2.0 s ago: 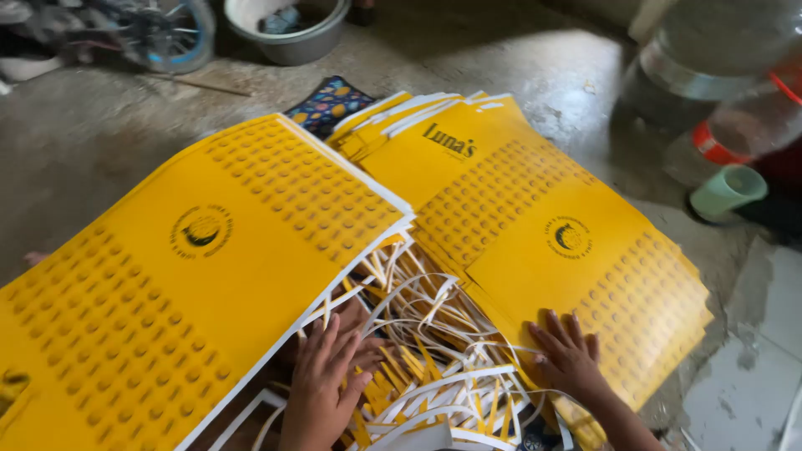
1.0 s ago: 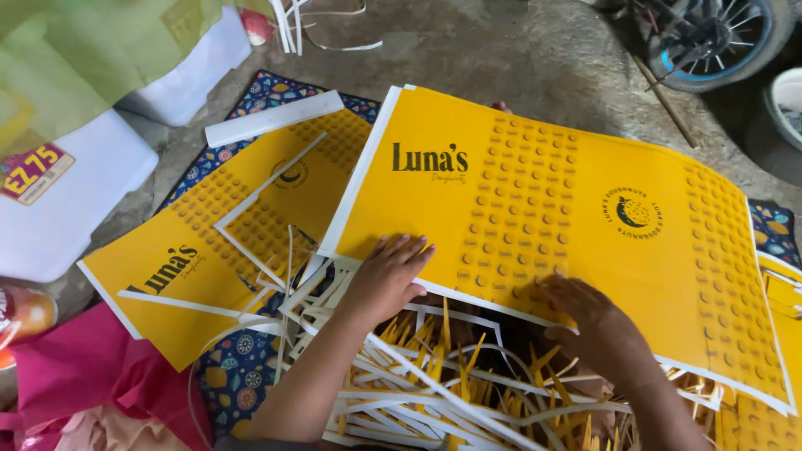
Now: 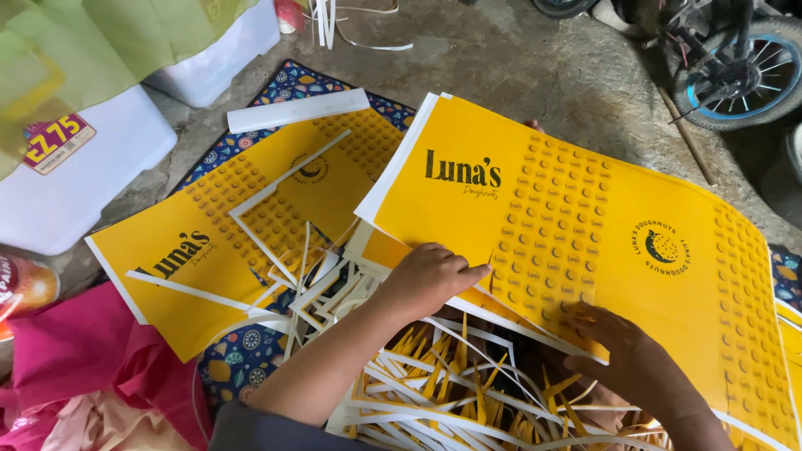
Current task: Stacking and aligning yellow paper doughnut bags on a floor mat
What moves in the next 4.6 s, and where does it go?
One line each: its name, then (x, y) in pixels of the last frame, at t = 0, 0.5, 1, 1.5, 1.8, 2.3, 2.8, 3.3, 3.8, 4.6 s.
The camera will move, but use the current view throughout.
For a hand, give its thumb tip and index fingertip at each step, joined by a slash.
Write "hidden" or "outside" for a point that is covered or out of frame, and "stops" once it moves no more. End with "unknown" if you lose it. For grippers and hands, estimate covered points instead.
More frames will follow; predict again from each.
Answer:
yellow Luna's doughnut paper sheet: (599, 238) (622, 224) (594, 287) (582, 296) (577, 280) (577, 264) (582, 259) (579, 267) (578, 276) (591, 283)
white paper trim strip: hidden hidden hidden hidden hidden (365, 276) (364, 282) (349, 304) (353, 309) (345, 337)
left hand: (447, 275)/(489, 265) (511, 255)/(542, 261) (500, 450)/(538, 445) (375, 302)/(368, 266) (333, 220)/(314, 204) (348, 195)/(351, 195) (334, 201)/(342, 202) (325, 276)/(308, 251) (356, 312)/(362, 322) (363, 358)/(365, 368)
right hand: (571, 364)/(569, 318) (677, 323)/(665, 306) (683, 408)/(658, 394) (634, 381)/(629, 353) (470, 291)/(464, 266) (449, 278)/(451, 233) (448, 276)/(452, 233) (448, 275)/(452, 230) (443, 274)/(448, 231) (441, 269)/(451, 229)

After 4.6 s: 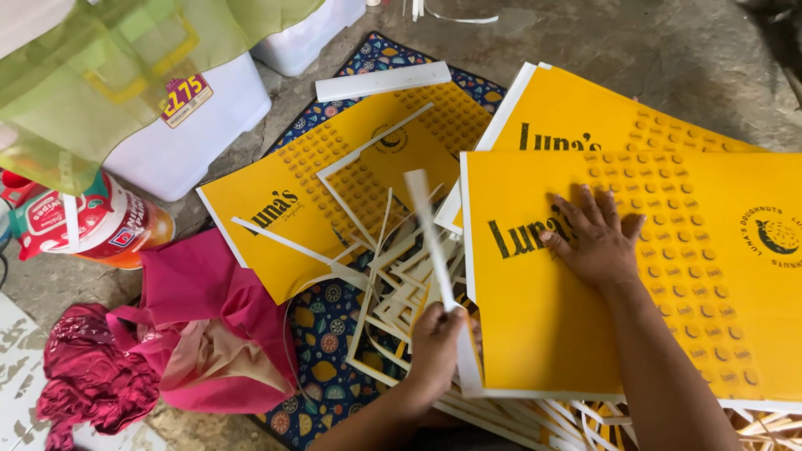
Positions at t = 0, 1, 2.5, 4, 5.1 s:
yellow Luna's doughnut paper sheet: (708, 263) (727, 278) (733, 289) (721, 327) (675, 323)
white paper trim strip: (446, 288) (462, 332) (620, 403) outside outside
left hand: (460, 311)/(461, 320) (484, 374)/(451, 322) (625, 294)/(638, 262) (713, 312)/(694, 258) (792, 372)/(774, 308)
right hand: (543, 233)/(554, 196) (549, 226)/(563, 195) (596, 395)/(579, 398) outside outside

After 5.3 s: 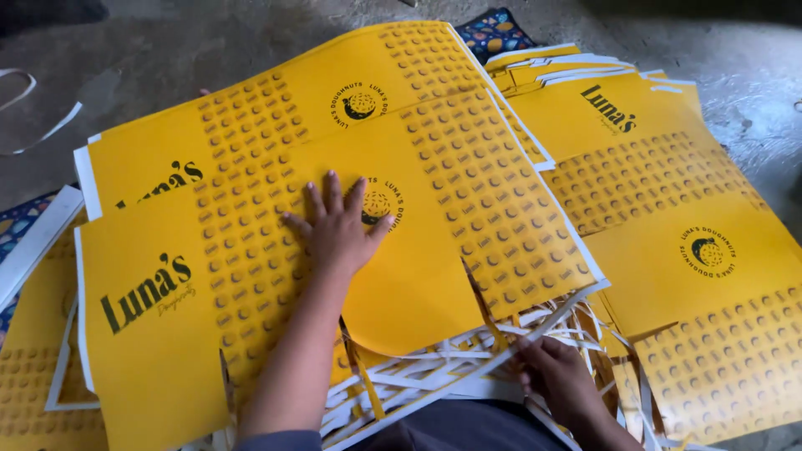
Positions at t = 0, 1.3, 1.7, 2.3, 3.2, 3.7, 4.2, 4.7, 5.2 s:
yellow Luna's doughnut paper sheet: (313, 257) (291, 259) (293, 262) (294, 255) (302, 246) (306, 250) (305, 244) (306, 242) (298, 238)
white paper trim strip: (514, 348) (549, 380) (562, 386) (577, 376) (545, 246) (549, 228) (552, 194) (548, 165) (553, 207)
left hand: (391, 213)/(359, 178) (381, 237)/(367, 190) (384, 240)/(373, 191) (383, 244)/(375, 193) stops
right hand: (520, 340)/(515, 352) (560, 361)/(575, 385) (576, 366)/(578, 386) (558, 307)/(557, 323) (540, 235)/(535, 244) (560, 195)/(544, 214) (558, 180)/(546, 186) (549, 146)/(542, 158) (563, 265)/(559, 250)

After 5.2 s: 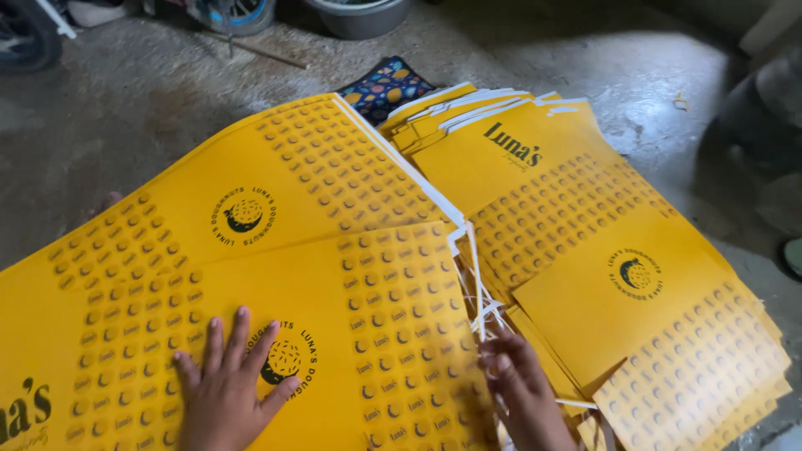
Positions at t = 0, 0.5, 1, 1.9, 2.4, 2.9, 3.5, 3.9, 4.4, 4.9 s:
yellow Luna's doughnut paper sheet: (207, 382) (209, 362) (198, 363) (616, 253) (563, 247) (563, 247) hidden hidden hidden hidden
yellow Luna's doughnut paper sheet: (182, 238) (182, 238) (182, 238) (182, 238) (182, 238) (182, 238) (182, 238) (182, 238) (211, 254) (217, 253)
left hand: (296, 383)/(274, 323) (298, 334)/(272, 286) outside/(352, 417) (553, 381)/(569, 371) (504, 421)/(514, 389) outside outside outside outside outside
right hand: (499, 358)/(494, 333) (514, 441)/(505, 405) (482, 385)/(470, 370) outside outside (497, 337)/(508, 300) (261, 433)/(212, 401) (295, 392)/(245, 368) (288, 389)/(227, 390) (301, 377)/(241, 366)

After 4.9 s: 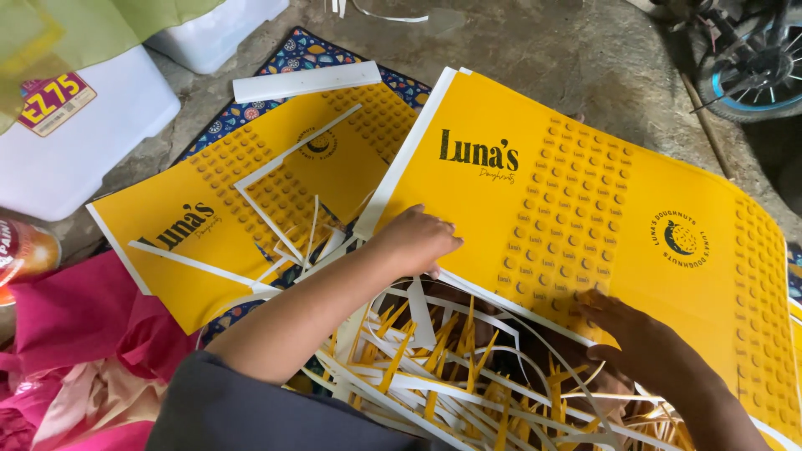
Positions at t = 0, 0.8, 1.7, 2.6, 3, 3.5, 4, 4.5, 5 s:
yellow Luna's doughnut paper sheet: (620, 225) (626, 217) (597, 258) (577, 222) (580, 227) (596, 238) (608, 248) (626, 254) (636, 263)
white paper trim strip: hidden hidden hidden (381, 289) (375, 287) (386, 309) (357, 276) (393, 338) (380, 334)
left hand: (431, 275)/(448, 248) (503, 256)/(491, 264) (359, 204)/(340, 192) (341, 218)/(348, 225) (321, 235)/(327, 227) (376, 292)/(381, 303) (366, 297)/(359, 286) (388, 321)/(390, 325) (377, 327)/(373, 317)
right hand: (596, 356)/(582, 303) (717, 329)/(695, 301) (499, 284)/(499, 251) (469, 282)/(462, 233) (465, 277)/(463, 230) (462, 267)/(468, 224) (463, 261)/(477, 220) (469, 253)/(488, 219) (478, 250)/(498, 219)

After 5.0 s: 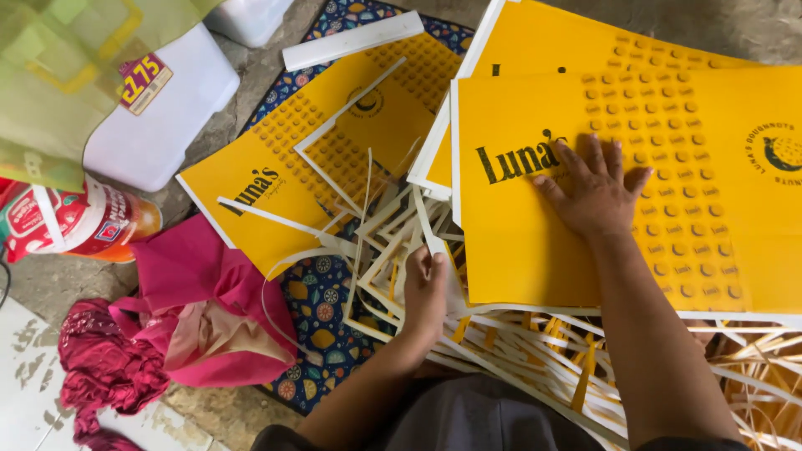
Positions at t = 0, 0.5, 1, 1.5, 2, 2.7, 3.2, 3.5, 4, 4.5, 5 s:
yellow Luna's doughnut paper sheet: (721, 182) (725, 186) (714, 183) (719, 213) (730, 238) (721, 247) (716, 244) (728, 248) (639, 235) (650, 239) (646, 228)
white paper trim strip: (441, 263) (531, 306) (557, 318) (625, 338) (640, 363) (702, 398) (704, 419) (719, 434) outside outside outside
left hand: (439, 254)/(433, 250) (495, 217)/(481, 179) (549, 197)/(537, 153) (542, 203)/(536, 159) (609, 217)/(615, 163) (716, 216)/(695, 160) (712, 218)/(693, 163) (721, 221)/(697, 163) (633, 213)/(632, 161) (780, 260)/(756, 198) (761, 254)/(750, 193)
right hand: (537, 176)/(558, 144) (549, 275)/(544, 283) (529, 309)/(520, 327) (654, 335)/(629, 343) (618, 342)/(590, 348) (686, 395)/(645, 388) (637, 392)/(619, 401) (648, 422)/(626, 433) outside outside/(702, 447) outside

